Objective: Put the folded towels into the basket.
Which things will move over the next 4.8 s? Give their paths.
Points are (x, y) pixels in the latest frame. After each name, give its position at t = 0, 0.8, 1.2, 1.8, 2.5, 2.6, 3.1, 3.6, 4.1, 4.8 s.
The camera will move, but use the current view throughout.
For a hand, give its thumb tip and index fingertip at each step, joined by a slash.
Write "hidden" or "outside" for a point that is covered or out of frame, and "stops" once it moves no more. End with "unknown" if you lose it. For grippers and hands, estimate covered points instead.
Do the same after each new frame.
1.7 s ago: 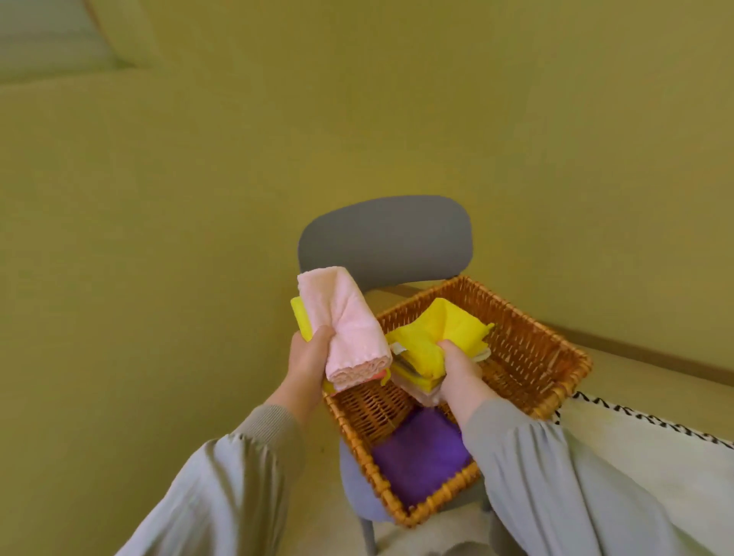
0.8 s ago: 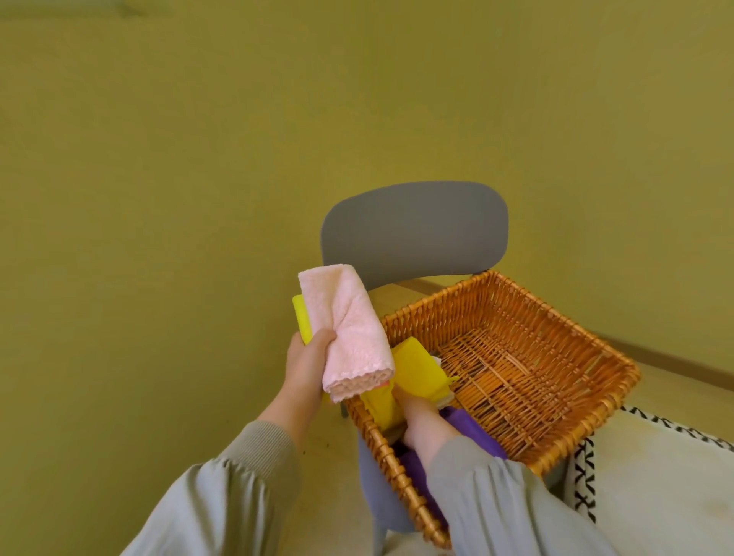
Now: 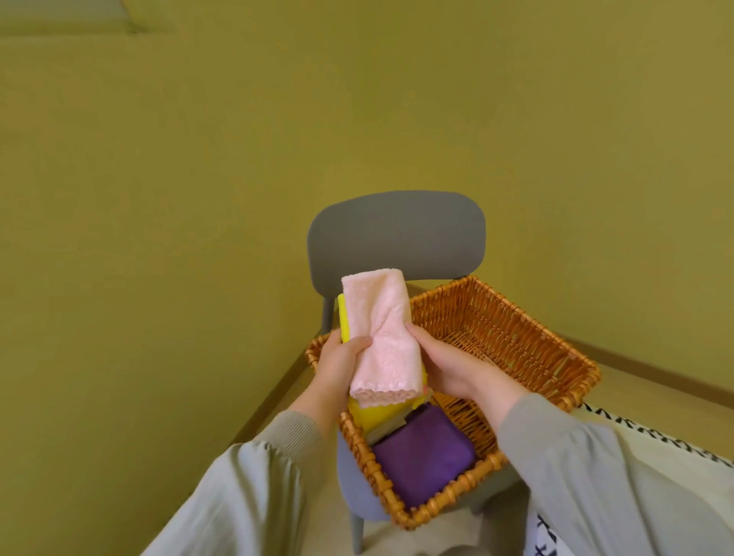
pink-topped stack of folded towels: (381, 335) (453, 390) (451, 406) (452, 401) (440, 453) (440, 450) (431, 459) (432, 458) (447, 446) (447, 446)
left hand: (370, 340)/(365, 329) (387, 314)/(418, 341) (447, 413)/(425, 329) (417, 397)/(395, 339) (423, 436)/(414, 411) (422, 446)/(407, 436) (421, 475)/(404, 460) (418, 491)/(391, 473) (458, 416)/(445, 414) (672, 497)/(668, 468)
right hand: (399, 322)/(382, 338) (490, 396)/(439, 367) (473, 400)/(436, 352) (469, 379)/(448, 346) (426, 411)/(422, 399) (425, 413)/(424, 389) (442, 462)/(443, 446) (448, 460)/(438, 428) (495, 390)/(487, 387) outside

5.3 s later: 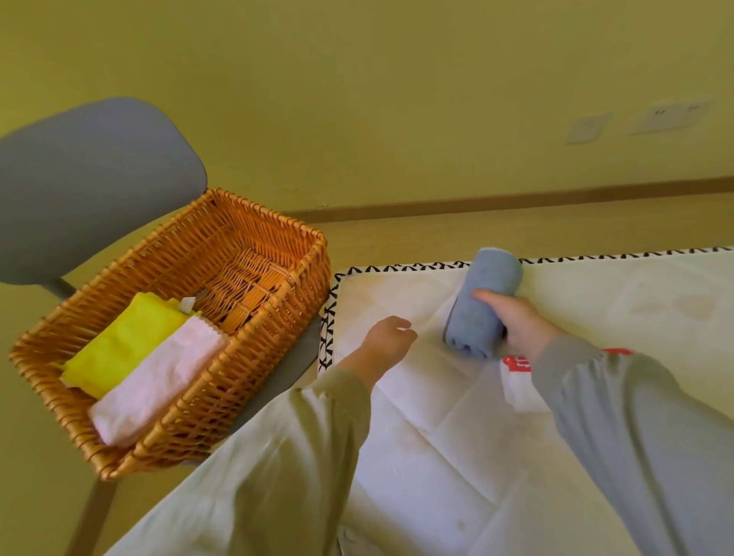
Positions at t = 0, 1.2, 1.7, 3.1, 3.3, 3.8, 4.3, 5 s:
rolled blue towel with striped cloth: (482, 303) (427, 365) (401, 356) (132, 286) (127, 287) (137, 302) (135, 298) (147, 284)
rolled white and red towel: (528, 384) (548, 386) (469, 366) (228, 238) (234, 254) (223, 300) (228, 306) (234, 308)
left hand: (414, 329)/(410, 322) (424, 381)/(422, 372) (400, 369)/(392, 357) (133, 285)/(129, 285) (126, 285)/(124, 284) (135, 302)/(133, 298) (133, 294)/(132, 292) (141, 287)/(144, 280)
right hand: (466, 290)/(478, 302) (517, 393)/(518, 370) (437, 348)/(467, 320) (216, 207)/(238, 214) (218, 239)/(230, 229) (193, 307)/(216, 299) (200, 315)/(210, 296) (182, 264)/(198, 278)

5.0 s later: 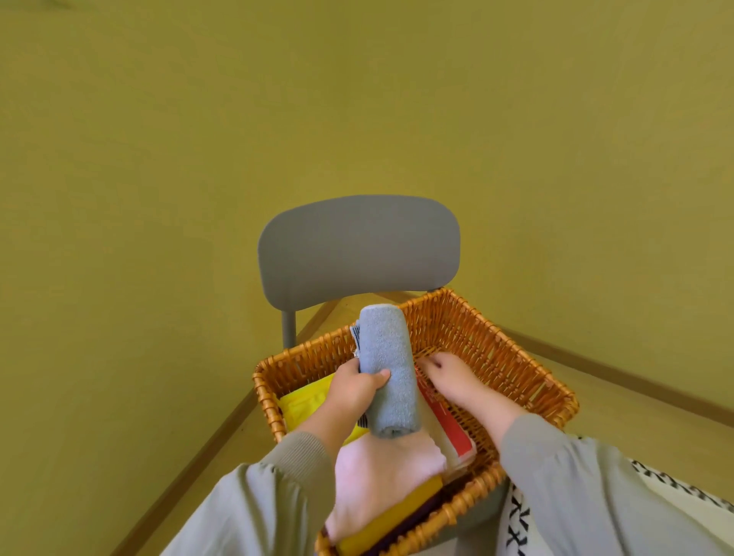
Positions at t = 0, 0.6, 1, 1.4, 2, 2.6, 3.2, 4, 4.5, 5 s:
rolled blue towel with striped cloth: (388, 369) (478, 362) (462, 389) (455, 386) (460, 376) hidden hidden hidden hidden hidden
wicker basket: (413, 422) (413, 422) (413, 422) (413, 422) (413, 422) (412, 425) (404, 474) (219, 469) outside hidden
left hand: (387, 373)/(384, 363) (432, 407)/(420, 384) (447, 434)/(415, 367) (448, 433)/(416, 369) (418, 403)/(408, 370) (407, 444)/(408, 412) (321, 396)/(315, 326) (59, 416)/(57, 391) outside unknown
right hand: (414, 359)/(418, 376) (467, 355)/(471, 341) (449, 378)/(451, 377) (462, 402)/(454, 356) (458, 382)/(455, 368) (459, 463)/(482, 469) (503, 440)/(503, 424) (376, 357)/(385, 347) (110, 331)/(131, 328) outside

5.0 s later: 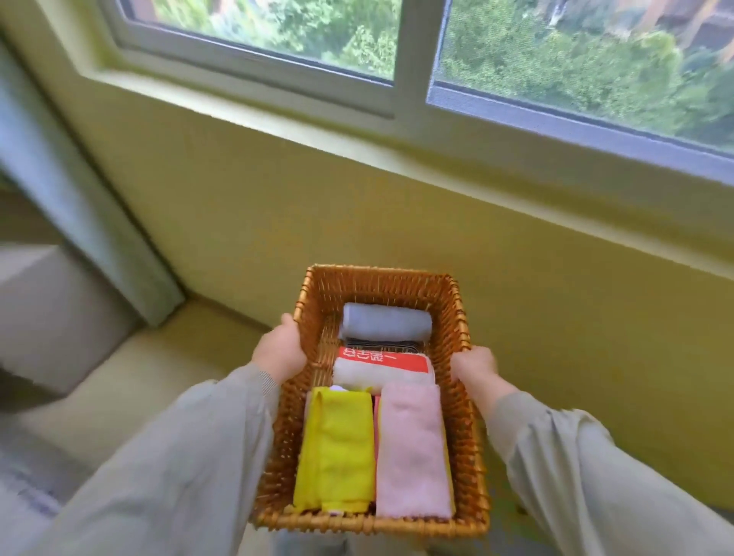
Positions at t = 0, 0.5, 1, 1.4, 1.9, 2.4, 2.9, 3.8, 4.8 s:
wicker basket: (376, 395) (141, 304) outside outside outside outside outside hidden hidden
left hand: (294, 346)/(291, 334) (31, 289)/(24, 279) outside outside outside outside outside (347, 247)/(389, 215) outside
right hand: (459, 370)/(454, 364) (223, 258)/(222, 257) (74, 206)/(76, 205) outside outside outside (12, 170)/(22, 175) (410, 276)/(441, 277) outside

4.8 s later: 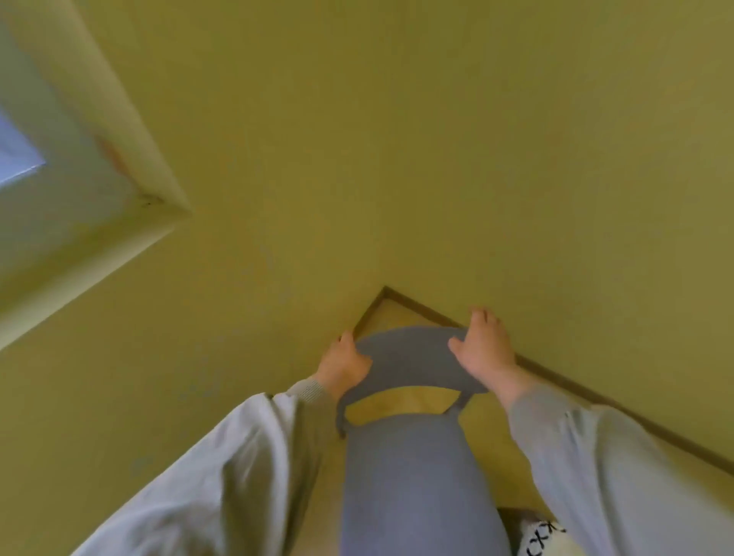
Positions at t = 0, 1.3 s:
gray chair: (407, 384) (448, 246)
left hand: (362, 356)/(350, 330) (410, 216)/(405, 219)
right hand: (453, 335)/(474, 311) (498, 249)/(499, 254)

